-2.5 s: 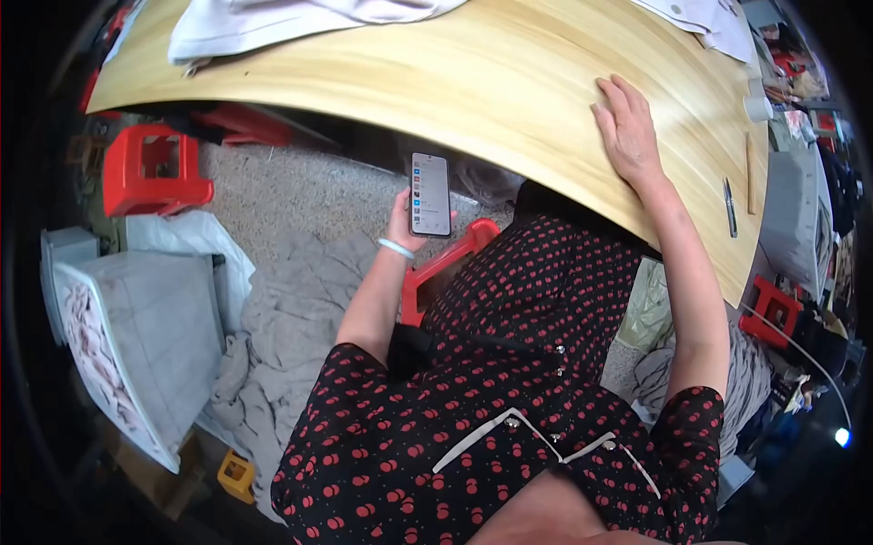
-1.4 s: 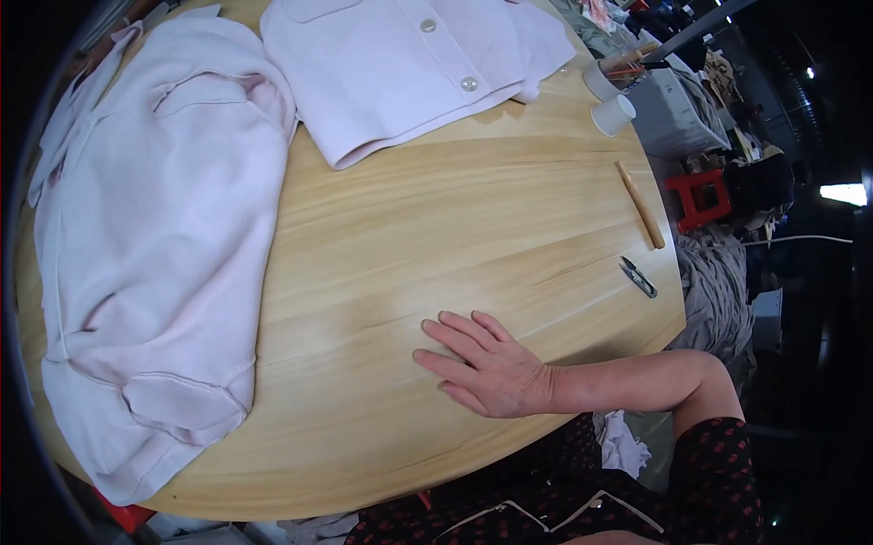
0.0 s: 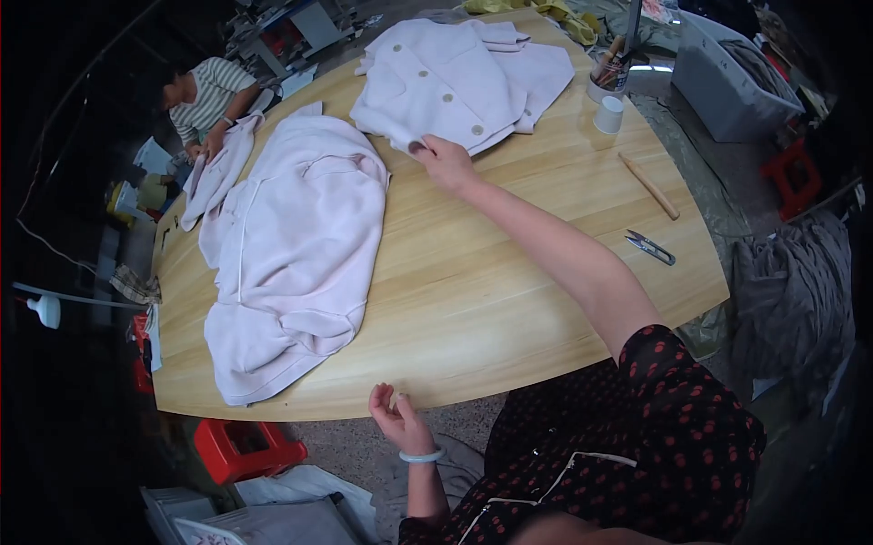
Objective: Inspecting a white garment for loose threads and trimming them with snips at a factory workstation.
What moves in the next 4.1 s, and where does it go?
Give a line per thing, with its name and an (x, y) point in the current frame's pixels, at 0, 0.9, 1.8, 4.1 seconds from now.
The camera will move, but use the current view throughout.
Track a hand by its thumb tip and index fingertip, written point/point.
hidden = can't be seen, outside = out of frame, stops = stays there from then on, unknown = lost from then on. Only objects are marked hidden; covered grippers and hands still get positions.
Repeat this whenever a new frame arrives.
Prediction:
bunch of pale pink buttoned cardigans: (453, 84) (447, 179) (466, 242) hidden
left hand: (398, 396)/(380, 386) (419, 286)/(417, 281) (354, 268)/(385, 272) outside
right hand: (411, 152)/(419, 156) (497, 130)/(504, 121) (471, 196)/(498, 162) unknown

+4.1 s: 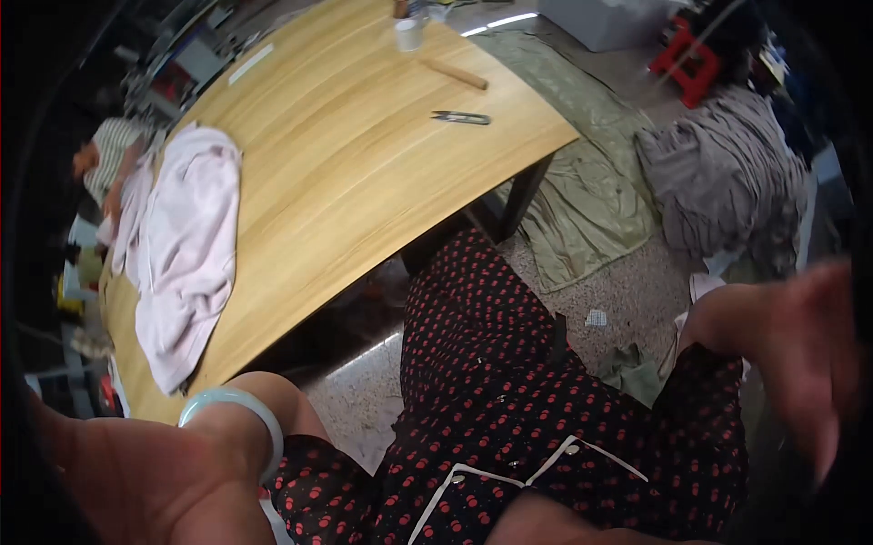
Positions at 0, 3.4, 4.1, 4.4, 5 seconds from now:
pale pink inside-out cardigan: (191, 238) (201, 241) (118, 216) (170, 204) (314, 189)
black thread snips: (461, 117) (461, 117) (455, 124) (466, 113) (444, 143)
left hand: (177, 542)/(64, 351) (176, 363)/(182, 362) unknown
right hand: (754, 189)/(748, 124) (456, 90)/(455, 75) (477, 129)/(479, 123) (471, 124)/(474, 122) (438, 152)/(434, 155)

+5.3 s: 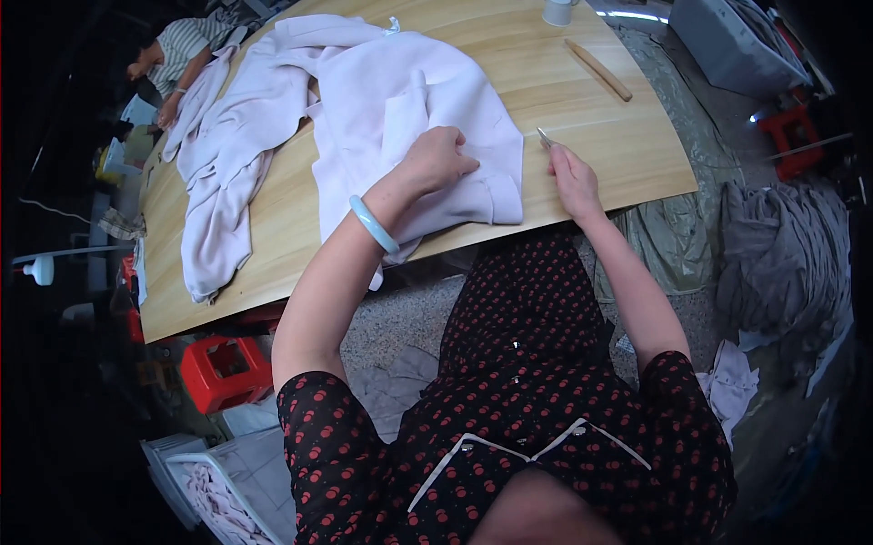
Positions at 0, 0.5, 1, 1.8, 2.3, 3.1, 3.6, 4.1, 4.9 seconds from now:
pale pink inside-out cardigan: (409, 129) (427, 169) (418, 177) (380, 158) (319, 122) (393, 164) stops
black thread snips: (547, 142) (545, 137) (547, 229) outside (572, 44) (532, 110) (562, 132) stops
left hand: (479, 165)/(457, 155) (505, 259)/(498, 228) (463, 257)/(476, 238) (365, 255)/(344, 230) (118, 163)/(115, 146) outside/(566, 532) (584, 488)/(602, 473) (610, 485)/(630, 486) (623, 511)/(647, 501)
right hand: (553, 149)/(545, 149) (549, 148)/(550, 137) (541, 227)/(531, 196) outside unknown

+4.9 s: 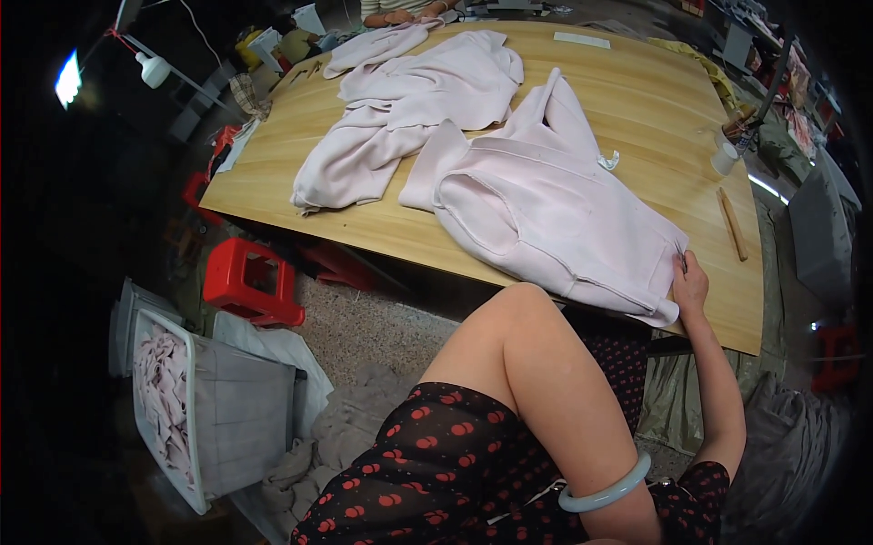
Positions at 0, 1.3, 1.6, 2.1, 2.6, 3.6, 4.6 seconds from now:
pale pink inside-out cardigan: (546, 211) (549, 219) (555, 220) (592, 230) (605, 242) (613, 265) (618, 269)
black thread snips: (681, 258) (686, 256) (689, 259) (712, 236) (717, 208) (690, 280) (697, 281)
left hand: outside outside (629, 240)/(638, 218) (568, 172)/(572, 162) (649, 192)/(658, 190) (667, 254)/(666, 264) (670, 254)/(671, 264)
right hand: (676, 256)/(682, 261) (678, 253)/(684, 252) (683, 257)/(687, 256) (692, 233)/(689, 248) (691, 208)/(688, 211) (684, 292)/(699, 275) (687, 287)/(698, 273)

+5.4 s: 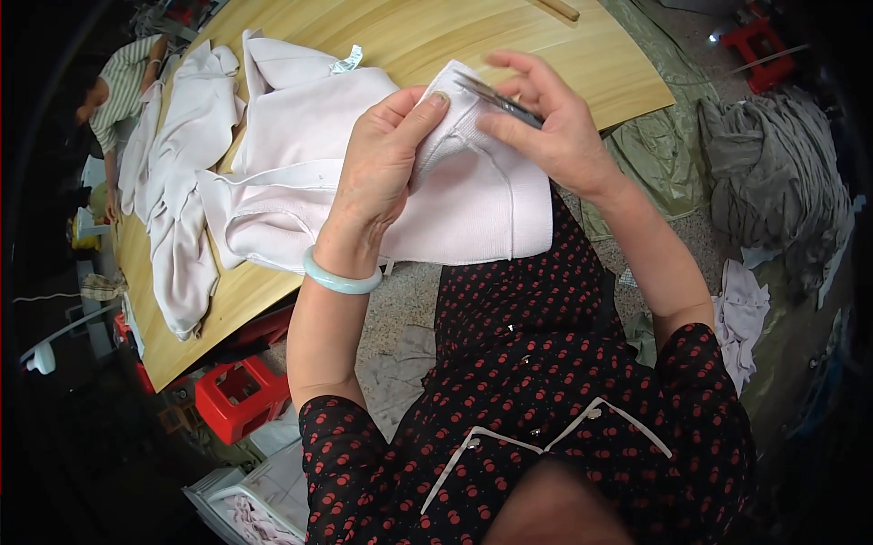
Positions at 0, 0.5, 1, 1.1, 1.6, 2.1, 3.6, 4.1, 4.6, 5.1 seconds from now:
pale pink inside-out cardigan: (382, 170) (377, 151) (386, 150) (383, 149) (386, 154) (384, 153) (360, 161) stops
black thread snips: (498, 101) outside (496, 1) (502, 13) (462, 106) (471, 104) (407, 121) (415, 110) (407, 87) (393, 64)
left hand: (434, 91)/(450, 105) (388, 124)/(386, 73) (404, 120)/(424, 114) (407, 124)/(424, 120) (411, 115)/(426, 115) (414, 117)/(432, 115) (363, 136)/(375, 133) (366, 136)/(378, 132) (335, 184)/(333, 170) (318, 167)/(331, 160)
right hand: (491, 111)/(488, 72) outside (495, 13)/outside (503, 30)/outside (465, 126)/(463, 91) (471, 119)/(469, 95) (411, 139)/(410, 112) (413, 128)/(413, 104) (406, 116)/(392, 80) (384, 85)/(390, 54)

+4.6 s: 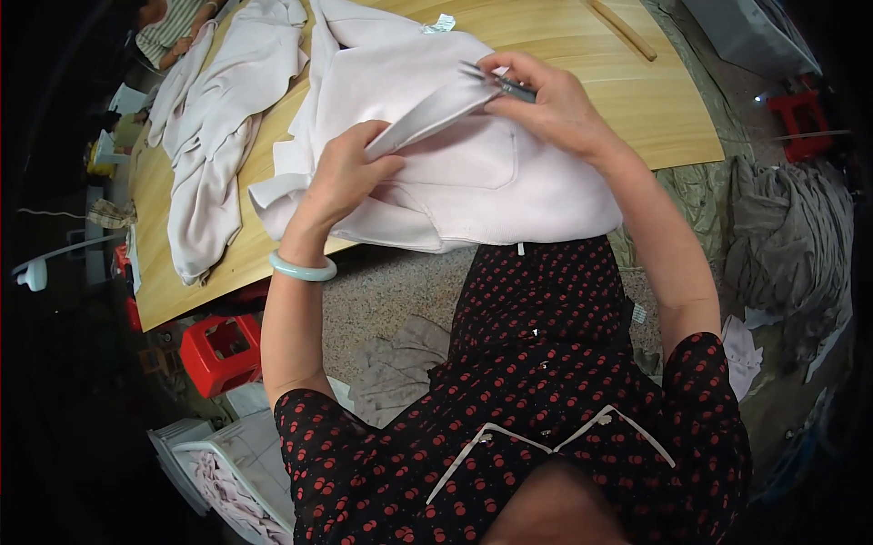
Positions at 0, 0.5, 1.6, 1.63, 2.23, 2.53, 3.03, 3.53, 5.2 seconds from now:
pale pink inside-out cardigan: (436, 143) (432, 145) (429, 157) (428, 157) (417, 155) (407, 159) (405, 159) (413, 157) (400, 122)
black thread snips: (499, 82) (493, 57) (429, 103) (423, 113) (408, 66) (369, 120) (344, 153) (359, 137) hidden
left hand: (402, 157)/(401, 143) (392, 135)/(404, 132) (395, 135)/(410, 128) (394, 136)/(409, 130) (319, 175)/(327, 168) (309, 166)/(317, 173) (311, 165)/(323, 170) (313, 167)/(323, 175) (275, 219)/(268, 200)
right hand: (492, 110)/(485, 71) (481, 74)/(492, 46) (428, 120)/(425, 87) (422, 132)/(414, 94) (403, 91)/(402, 65) (367, 134)/(367, 101) (349, 170)/(343, 143) (362, 145)/(358, 120) (542, 42)/outside

